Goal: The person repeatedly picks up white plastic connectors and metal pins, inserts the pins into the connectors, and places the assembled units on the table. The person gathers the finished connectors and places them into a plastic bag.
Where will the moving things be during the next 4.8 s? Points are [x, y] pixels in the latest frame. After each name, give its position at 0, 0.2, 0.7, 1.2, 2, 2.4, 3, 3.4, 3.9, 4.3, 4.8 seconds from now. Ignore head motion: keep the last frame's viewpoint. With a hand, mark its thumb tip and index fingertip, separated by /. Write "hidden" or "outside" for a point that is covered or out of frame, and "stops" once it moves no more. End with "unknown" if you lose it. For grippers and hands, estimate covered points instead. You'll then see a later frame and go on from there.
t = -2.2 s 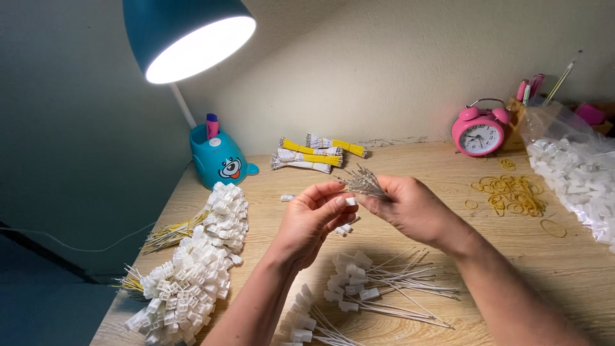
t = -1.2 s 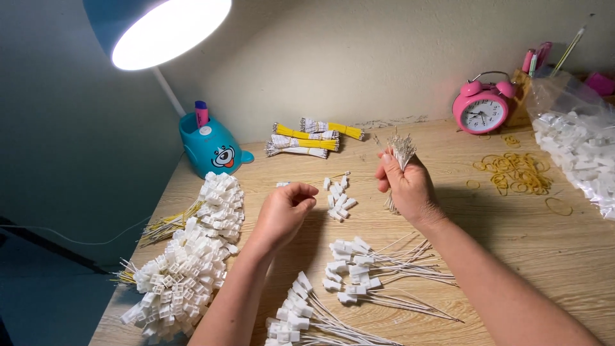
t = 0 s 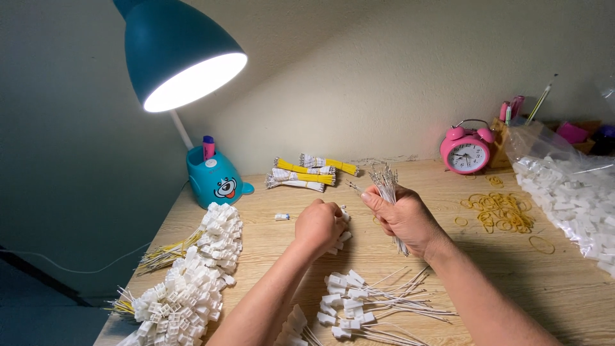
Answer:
bundle of white wires with metal pins: [387, 190] [389, 187] [388, 188] [379, 193] [380, 192] [388, 187] [380, 190] [368, 197] [367, 197] [366, 197] [405, 180]
white plastic connector: hidden hidden hidden hidden [332, 211] [336, 206] [338, 208] [339, 210] [343, 211] [343, 211] [341, 227]
left hand: [341, 225]/[338, 217] [327, 216]/[328, 210] [348, 216]/[346, 210] [339, 199]/[339, 192] [339, 212]/[340, 199] [339, 212]/[338, 199] [335, 214]/[340, 200] [335, 212]/[338, 201] [338, 213]/[340, 205] [338, 211]/[341, 205] [340, 228]/[341, 219]
right hand: [363, 193]/[366, 199] [364, 190]/[368, 198] [362, 192]/[366, 198] [358, 203]/[362, 205] [356, 202]/[361, 200] [364, 204]/[369, 199] [365, 210]/[367, 205] [360, 212]/[378, 221] [359, 212]/[377, 221] [355, 210]/[370, 222] [382, 175]/[376, 193]

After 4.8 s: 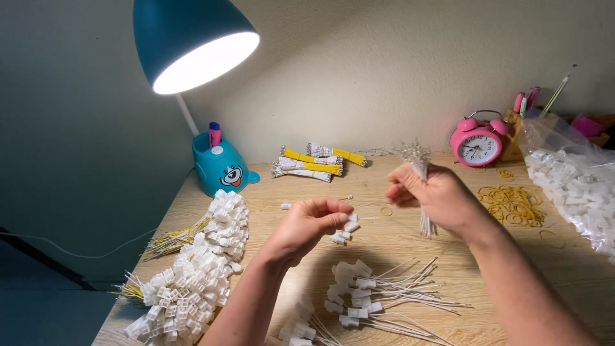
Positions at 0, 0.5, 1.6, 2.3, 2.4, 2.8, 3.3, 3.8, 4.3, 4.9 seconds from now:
bundle of white wires with metal pins: [420, 171] [436, 156] [397, 179] [393, 182] [393, 183] [397, 180] [399, 178] [398, 179] [395, 179] [388, 184]
white plastic connector: [352, 217] [352, 256] hidden hidden hidden hidden hidden hidden hidden hidden
left hand: [351, 218]/[352, 210] [358, 257]/[355, 246] [352, 199]/[359, 187] [353, 194]/[357, 191] [353, 196]/[357, 191] [344, 194]/[346, 183] [339, 192]/[341, 180] [332, 186]/[340, 183] [336, 186]/[347, 192] [342, 188]/[350, 191]
right hand: [396, 165]/[389, 184] [418, 150]/[410, 157] [378, 184]/[383, 193] [367, 196]/[375, 198] [367, 196]/[375, 199] [371, 193]/[378, 193] [376, 190]/[382, 196] [376, 195]/[383, 200] [377, 199]/[382, 202] [373, 201]/[375, 203]

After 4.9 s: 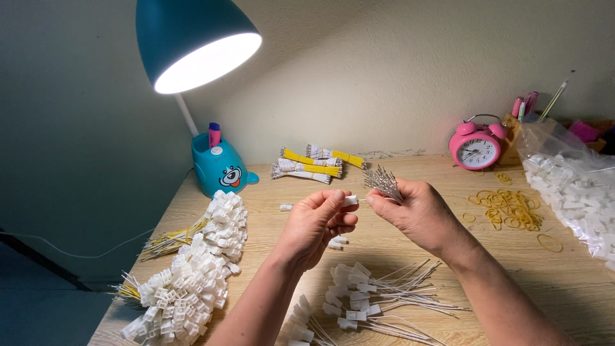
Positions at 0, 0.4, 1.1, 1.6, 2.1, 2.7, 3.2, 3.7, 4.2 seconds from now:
bundle of white wires with metal pins: [387, 186] [384, 187] [382, 189] [462, 152] [457, 158] [403, 194] [397, 187] [376, 200] [393, 192]
white plastic connector: [350, 200] [349, 200] [349, 200] [353, 244] [355, 269] [345, 253] stops
left hand: [341, 190]/[349, 194] [340, 189]/[346, 193] [341, 189]/[348, 192] [354, 239]/[352, 242] [359, 278]/[354, 269] [344, 241]/[344, 237] [341, 215]/[341, 214] [345, 192]/[349, 194] [344, 193]/[350, 192]
right hand: [372, 203]/[375, 205] [369, 205]/[372, 206] [366, 205]/[371, 206] [441, 148]/[426, 156] [439, 146]/[425, 150] [384, 181]/[378, 178] [374, 186]/[371, 194] [355, 207]/[356, 213] [367, 196]/[370, 202]

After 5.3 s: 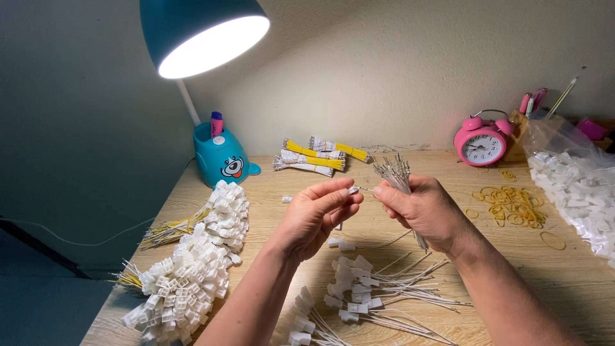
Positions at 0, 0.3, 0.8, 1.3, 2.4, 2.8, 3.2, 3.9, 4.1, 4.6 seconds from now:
bundle of white wires with metal pins: [400, 181] [400, 180] [397, 179] [396, 180] [385, 188] [383, 187] [387, 190] [365, 233] [367, 229] [377, 224]
white plastic connector: [353, 190] [349, 186] [347, 187] [350, 191] [355, 197] [355, 197] [354, 262] [363, 264] stops
white plastic connector: [334, 242] [334, 242] [334, 242] [334, 242] [334, 242] [334, 242] hidden hidden hidden [339, 227]
left hand: [348, 192]/[351, 182] [341, 185]/[346, 177] [347, 192]/[347, 174] [350, 194]/[350, 178] [360, 204]/[358, 189] [358, 205]/[356, 188] [351, 271]/[356, 260] [333, 248]/[337, 232] [340, 238]/[338, 215] [343, 241]/[345, 228]
right hand: [375, 191]/[383, 201] [377, 194]/[384, 200] [377, 195]/[383, 201] [381, 196]/[387, 202] [372, 201]/[384, 212] [371, 197]/[377, 211] [396, 201]/[384, 204] [368, 245]/[371, 244] [375, 237]/[378, 237] [380, 237]/[386, 240]

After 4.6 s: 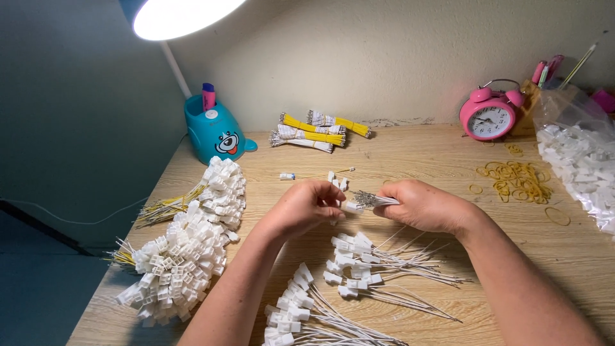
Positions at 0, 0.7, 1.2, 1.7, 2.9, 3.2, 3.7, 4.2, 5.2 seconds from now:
bundle of white wires with metal pins: [378, 201] [387, 180] [388, 171] [388, 171] [412, 158] [409, 157] [402, 157] [401, 157] [396, 163]
white plastic connector: [338, 204] [332, 189] hidden hidden [348, 173] [349, 174] [354, 176] stops
left hand: [342, 218]/[344, 205] [332, 195]/[335, 190] [351, 169]/[358, 169] [352, 167]/[353, 175] [351, 177]/[354, 155] [358, 182]/[354, 167] [361, 185]/[356, 169] [363, 184]/[360, 166] [365, 186]/[361, 167]
right hand: [381, 214]/[386, 216] [374, 187]/[378, 194] [373, 172]/[378, 186] [371, 173]/[380, 188] [382, 173]/[391, 176] [383, 176]/[390, 175] [384, 181]/[389, 180] [388, 181]/[394, 186] [385, 183]/[389, 191]

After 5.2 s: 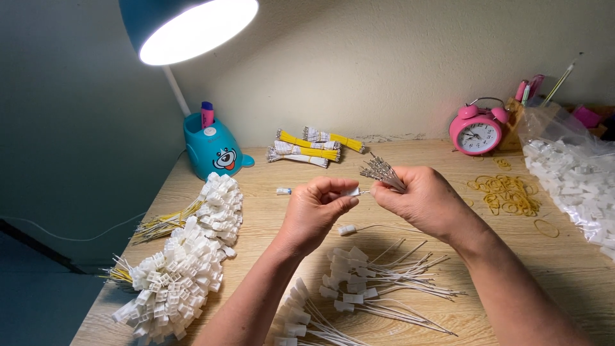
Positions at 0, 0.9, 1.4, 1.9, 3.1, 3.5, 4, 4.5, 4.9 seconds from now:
bundle of white wires with metal pins: [388, 177] [380, 178] [437, 155] [451, 139] [391, 176] [384, 179] [389, 175] [389, 175] [395, 170]
white plastic connector: [352, 192] [353, 194] [356, 233] hidden hidden hidden hidden hidden hidden
white plastic connector: hidden hidden hidden hidden hidden hidden [350, 198] [349, 199] [344, 186]
left hand: [360, 199]/[355, 181] [362, 200]/[358, 185] [356, 243]/[360, 234] [348, 229]/[350, 226] [328, 184]/[330, 179] [349, 183]/[351, 179] [350, 182]/[353, 182] [351, 184]/[352, 188] [338, 178]/[348, 174]
right hand: [378, 196]/[382, 204] [369, 194]/[377, 204] [414, 145]/[405, 176] [428, 137]/[427, 144] [371, 177]/[381, 194] [366, 183]/[376, 196] [363, 188]/[373, 193] [364, 189]/[372, 191] [372, 181]/[379, 187]

